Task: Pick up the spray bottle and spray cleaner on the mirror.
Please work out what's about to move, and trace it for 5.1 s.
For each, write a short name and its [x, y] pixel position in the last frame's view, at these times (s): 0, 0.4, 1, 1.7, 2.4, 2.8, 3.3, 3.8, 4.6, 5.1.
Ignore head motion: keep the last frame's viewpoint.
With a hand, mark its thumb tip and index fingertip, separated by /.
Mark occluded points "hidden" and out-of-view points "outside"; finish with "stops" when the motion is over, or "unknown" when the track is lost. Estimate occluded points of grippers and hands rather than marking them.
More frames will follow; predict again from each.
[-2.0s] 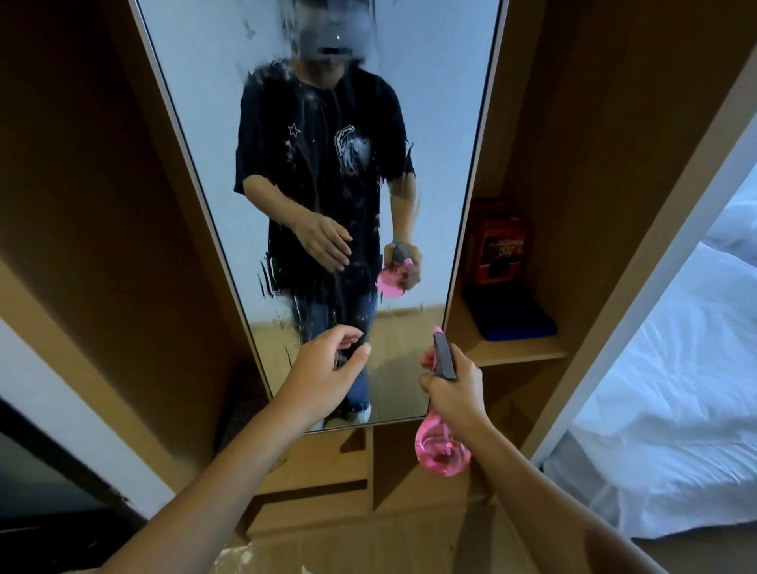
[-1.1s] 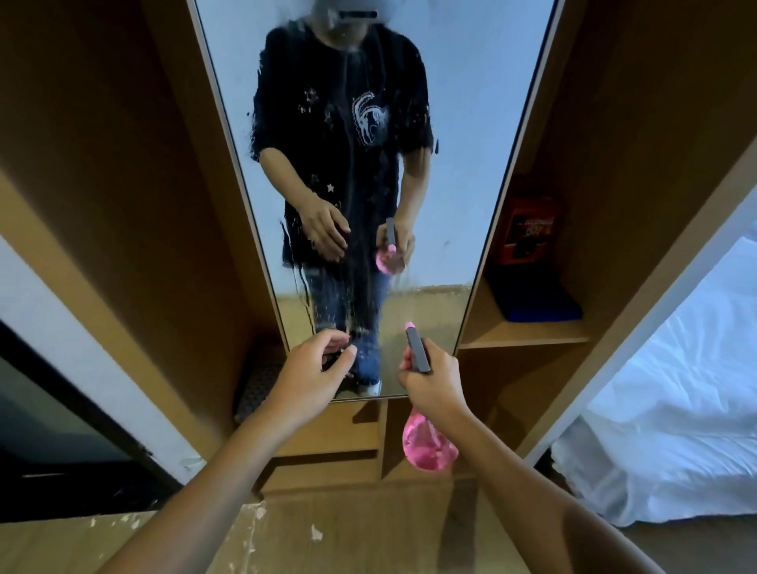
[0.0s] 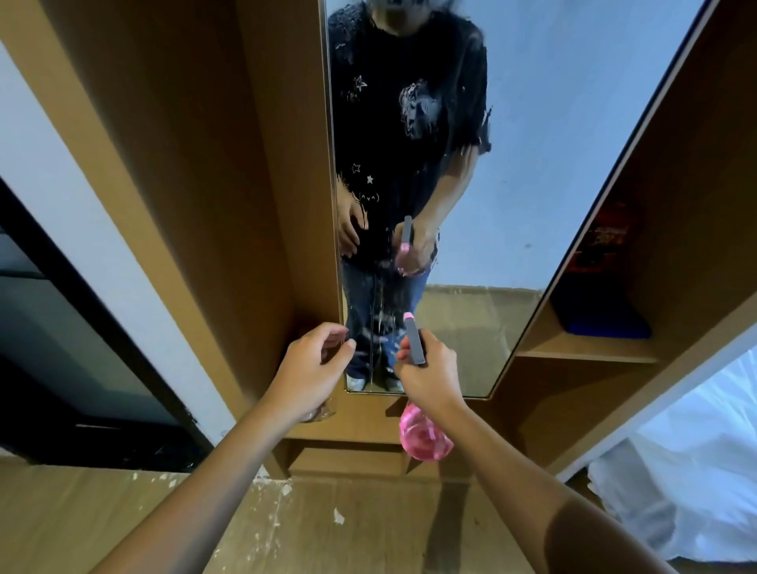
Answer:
pink spray bottle: [422, 405] [396, 408] [401, 450] [421, 474] [448, 484] [477, 496] [478, 496] [440, 471] [474, 237] [591, 225]
left hand: [353, 341]/[354, 327] [340, 343]/[340, 329] [340, 359]/[339, 345] [355, 370]/[355, 358] [384, 376]/[385, 364] [415, 379]/[412, 367] [418, 381]/[415, 370] [386, 367]/[385, 356] [498, 295]/[490, 209] [607, 322]/[598, 243]
right hand: [396, 363]/[400, 348] [364, 370]/[368, 348] [372, 412]/[373, 392] [396, 434]/[399, 414] [429, 440]/[432, 425] [462, 443]/[465, 431] [455, 451]/[462, 429] [418, 427]/[421, 411] [458, 189]/[445, 141] [569, 177]/[570, 159]

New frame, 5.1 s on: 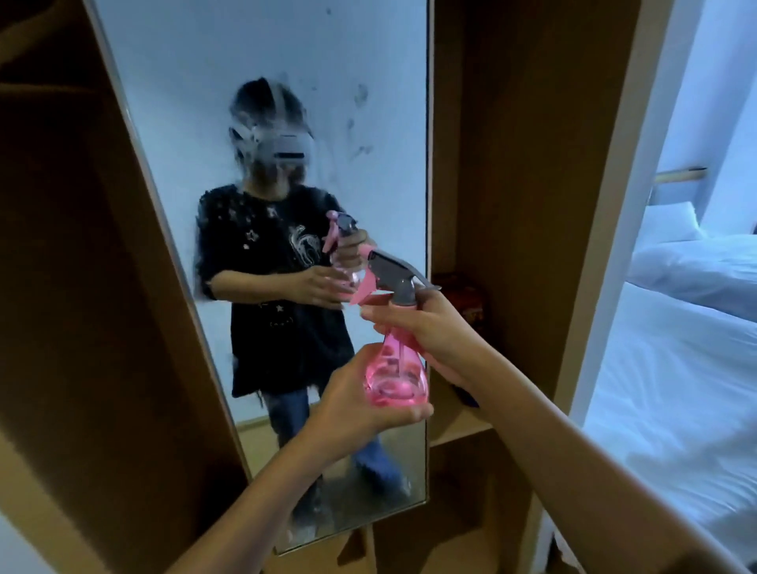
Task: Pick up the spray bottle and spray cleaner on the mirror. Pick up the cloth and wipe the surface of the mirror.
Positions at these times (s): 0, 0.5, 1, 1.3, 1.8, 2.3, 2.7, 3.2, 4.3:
pink spray bottle: [397, 341] [533, 326] [502, 344] [465, 349] [435, 365] [426, 362] stops
folded blue cloth: [471, 393] [471, 393] [471, 393] [471, 393] [471, 393] [471, 393] [471, 393] [471, 393] [484, 408]
left hand: [429, 412]/[407, 352] [577, 372]/[533, 338] [528, 385]/[515, 362] [498, 374]/[474, 360] [443, 386]/[434, 371] [436, 373]/[418, 363] [452, 386]/[442, 393] [477, 371]/[462, 366] [474, 383]/[455, 390]
right hand: [365, 316]/[366, 302] [525, 315]/[519, 310] [498, 342]/[495, 332] [461, 346]/[458, 337] [432, 361]/[430, 354] [426, 357]/[422, 350] [469, 364]/[467, 353] [479, 370]/[475, 364] [487, 386]/[514, 383]

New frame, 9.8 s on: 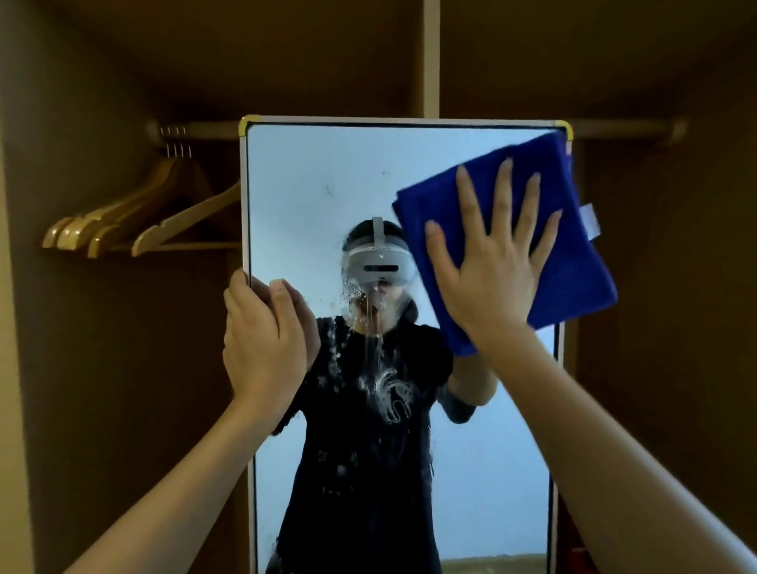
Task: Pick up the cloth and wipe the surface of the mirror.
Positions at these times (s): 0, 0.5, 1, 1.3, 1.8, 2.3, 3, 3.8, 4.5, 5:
folded blue cloth: [505, 241] [458, 200] [431, 324] [431, 201] [380, 347] [370, 268] [368, 204] [344, 267] [331, 366] [340, 410]
left hand: [277, 278]/[251, 269] [278, 279]/[248, 265] [268, 276]/[251, 267] [265, 273]/[252, 268] [242, 265]/[263, 281] [227, 262]/[260, 274] [221, 254]/[272, 288] [193, 252]/[249, 290] [208, 268]/[254, 287] [238, 383]/[268, 386]
right hand: [436, 224]/[472, 170] [383, 183]/[413, 127] [362, 323]/[375, 264] [358, 189]/[382, 135] [308, 367]/[305, 306] [294, 287]/[297, 230] [290, 203]/[304, 145] [272, 267]/[280, 201] [256, 384]/[246, 325] [267, 426]/[259, 366]

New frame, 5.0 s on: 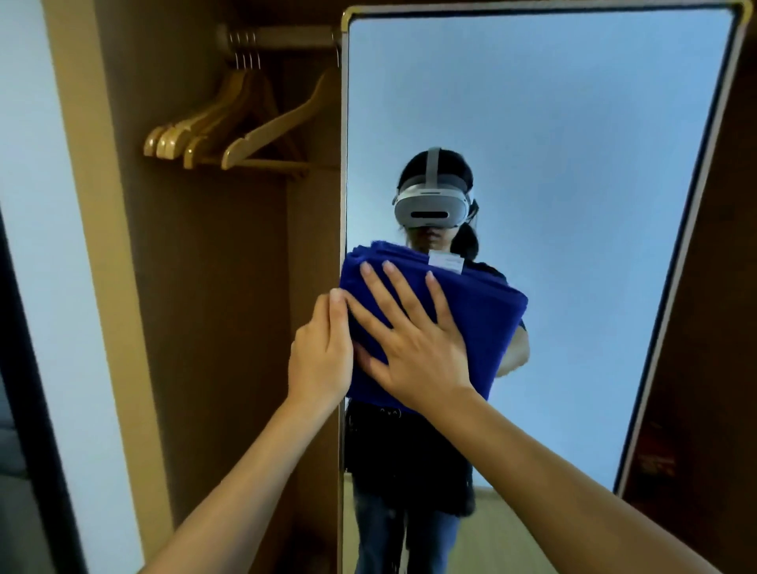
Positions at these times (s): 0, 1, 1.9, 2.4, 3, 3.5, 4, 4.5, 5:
folded blue cloth: [428, 328] [430, 433] [552, 440] [534, 323] [583, 477] [559, 529] [524, 552] [467, 494] [433, 538]
left hand: [338, 292]/[358, 301] [346, 337]/[351, 347] [345, 341]/[352, 347] [343, 339]/[356, 351] [352, 418]/[350, 411] [362, 471]/[349, 455] [379, 478]/[341, 454] [355, 477]/[350, 461] [346, 480]/[353, 475]
right hand: [358, 338]/[351, 280] [369, 441]/[366, 394] [490, 412]/[516, 366] [464, 308]/[482, 255] [530, 452]/[559, 411] [496, 528]/[495, 476] [466, 571]/[452, 521] [404, 507]/[401, 461] [389, 545]/[367, 510]

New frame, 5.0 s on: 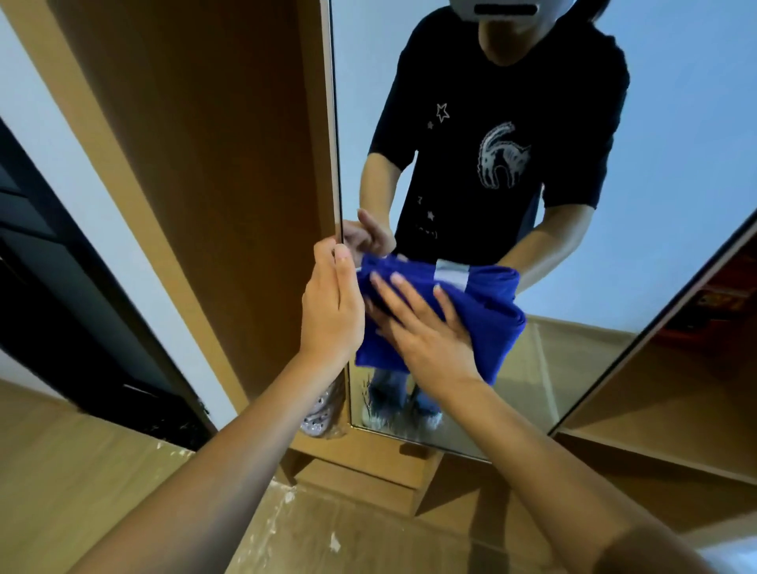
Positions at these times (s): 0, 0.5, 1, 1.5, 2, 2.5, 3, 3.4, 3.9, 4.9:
folded blue cloth: [438, 322] [409, 341] [412, 356] [399, 408] [402, 432] [474, 465] [432, 394] [500, 452] [444, 395] [490, 464]
left hand: [342, 251]/[354, 251] [339, 250]/[349, 260] [335, 309]/[361, 316] [330, 333]/[361, 324] [340, 353]/[357, 368] [349, 361]/[357, 343] [344, 367]/[363, 364] [348, 368]/[362, 361] [348, 370]/[362, 358] [351, 381]/[361, 377]
right hand: [392, 324]/[368, 287] [374, 350]/[347, 314] [361, 355]/[357, 323] [361, 404]/[351, 382] [370, 425]/[364, 405] [445, 439]/[459, 422] [388, 383]/[396, 356] [471, 420]/[499, 398] [398, 382]/[407, 356] [468, 436]/[495, 420]

